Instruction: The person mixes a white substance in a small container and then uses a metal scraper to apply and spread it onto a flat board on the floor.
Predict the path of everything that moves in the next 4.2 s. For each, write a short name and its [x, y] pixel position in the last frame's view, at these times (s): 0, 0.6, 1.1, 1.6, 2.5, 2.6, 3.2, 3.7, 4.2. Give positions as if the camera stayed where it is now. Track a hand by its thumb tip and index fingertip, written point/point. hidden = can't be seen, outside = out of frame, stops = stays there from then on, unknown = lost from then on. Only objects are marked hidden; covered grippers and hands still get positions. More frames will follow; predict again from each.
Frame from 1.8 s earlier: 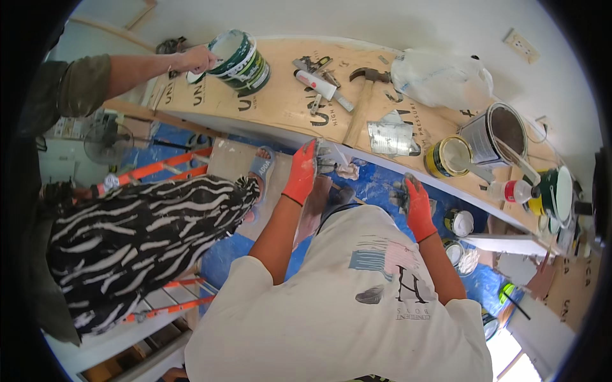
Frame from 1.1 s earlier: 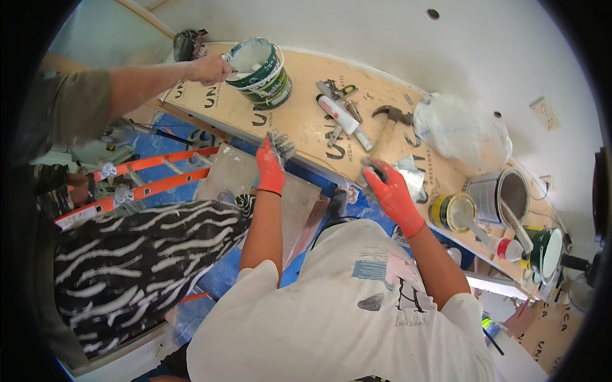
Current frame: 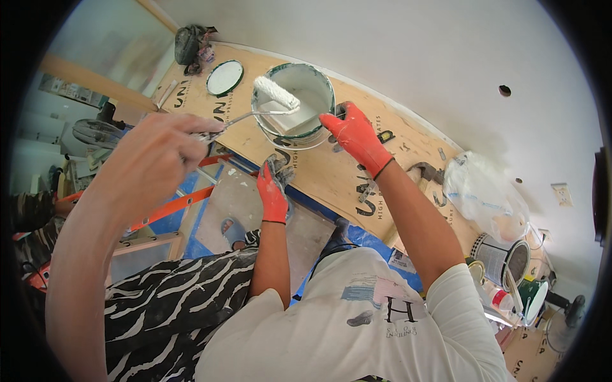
green and white paint bucket: [294, 104] [295, 137] [282, 121] [309, 146] stops
gold can lid with white underside: [433, 306] [433, 306] [433, 306] [433, 306] [433, 306] [433, 306] [429, 298] [440, 316] [442, 309]
left hand: [275, 172]/[284, 160] [257, 166]/[259, 155] [249, 157]/[248, 141] [317, 228]/[318, 211] [393, 326]/[393, 320] [395, 320]/[394, 316] [429, 291]/[428, 281] [423, 295]/[424, 285] [429, 290]/[429, 282]
right hand: [323, 117]/[337, 114] [330, 159]/[348, 134] [301, 158]/[312, 146] [416, 297]/[416, 288] [417, 334]/[412, 333] [419, 324]/[414, 325] [423, 300]/[419, 300] [435, 322]/[433, 318] [428, 302]/[424, 302]

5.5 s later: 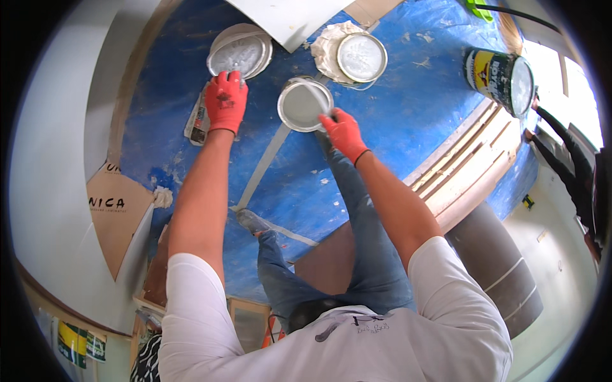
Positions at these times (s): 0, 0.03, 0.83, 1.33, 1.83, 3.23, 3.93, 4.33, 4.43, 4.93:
large can of white paint: [305, 104] [305, 104] [181, 349] [113, 373] [98, 363] [92, 362] [90, 361] stops
left hand: [243, 83]/[235, 72] [244, 83]/[236, 72] [197, 296]/[190, 275] [142, 369]/[132, 354] [132, 374]/[125, 362] outside/[126, 376] outside outside/[126, 380] outside/[126, 379] outside
right hand: [321, 116]/[328, 115] [317, 119]/[325, 117] outside outside outside unknown

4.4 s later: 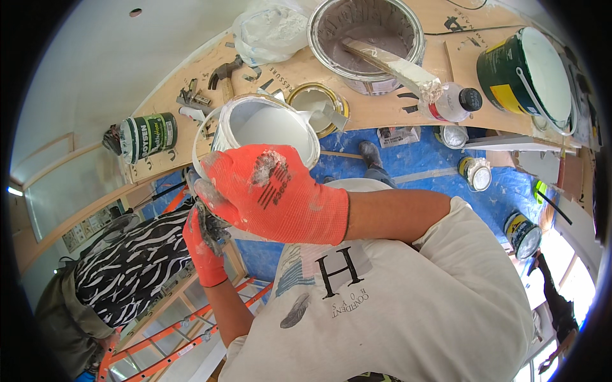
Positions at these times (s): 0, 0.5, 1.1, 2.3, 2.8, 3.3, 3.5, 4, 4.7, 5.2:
large can of white paint: [267, 136] [267, 135] [269, 133] [439, 169] [446, 168] stops
gold can lid with white underside: [482, 178] [482, 178] [482, 178] [482, 178] [479, 177] [477, 175] [478, 180] [465, 176] [453, 170] [453, 171]
left hand: [197, 217]/[204, 202] [192, 212]/[204, 201] [231, 197]/[243, 183] [426, 233]/[425, 228] [448, 262]/[449, 260] [446, 264]/[448, 256] [446, 265]/[447, 258] stops
right hand: [214, 204]/[212, 169] [214, 200]/[218, 172] [213, 225]/[214, 199] [440, 180]/[441, 178] [480, 185]/[479, 187] [476, 185]/[472, 186] [477, 188]/[475, 189] [450, 190]/[450, 187] [455, 182]/[454, 184] [460, 181]/[459, 185]

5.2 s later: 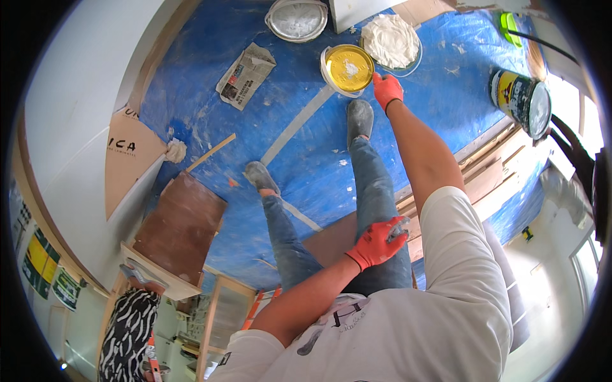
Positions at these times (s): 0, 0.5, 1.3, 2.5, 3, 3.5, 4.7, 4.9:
small yellow and green can: [40, 262] [40, 262] [44, 256] [42, 238] [44, 236] [43, 234] [49, 228] [45, 226]
left hand: [402, 238]/[401, 220] [269, 231]/[266, 214] [53, 243]/[42, 231] [71, 239]/[43, 213] [72, 237]/[45, 211] [71, 234]/[44, 208] [75, 232]/[50, 200] [75, 230]/[49, 201]
right hand: [374, 75]/[381, 80] [386, 170]/[394, 167] unknown

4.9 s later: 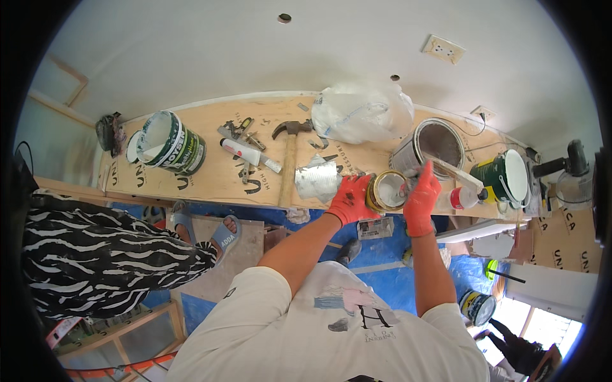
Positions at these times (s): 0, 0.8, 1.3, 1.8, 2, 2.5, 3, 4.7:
small yellow and green can: [386, 192] [382, 192] [378, 191] [380, 189] [382, 189] [379, 189] [372, 185] [377, 187]
right hand: [430, 163]/[412, 173] [416, 156]/[405, 168] [409, 156]/[399, 167] [418, 158]/[407, 172] [427, 164]/[408, 174] [421, 162]/[407, 169] [410, 161]/[396, 164] [418, 158]/[411, 158]

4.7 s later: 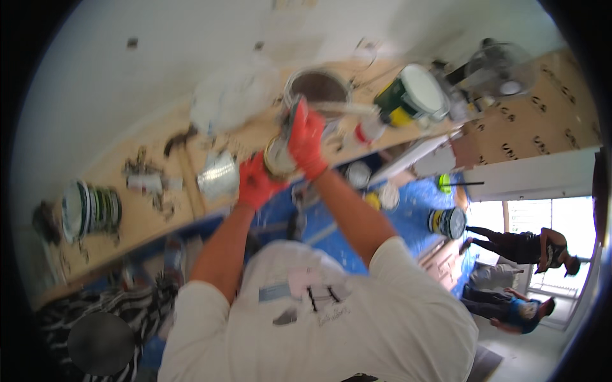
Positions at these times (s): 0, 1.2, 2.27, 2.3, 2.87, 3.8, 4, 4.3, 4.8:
right hand: [295, 115]/[290, 117] [307, 105]/[292, 122] [298, 113]/[285, 127] [297, 114]/[285, 127] [295, 109]/[285, 128] [301, 109]/[287, 127] [307, 106]/[291, 127] [307, 108]/[293, 123] [298, 111]/[291, 126]

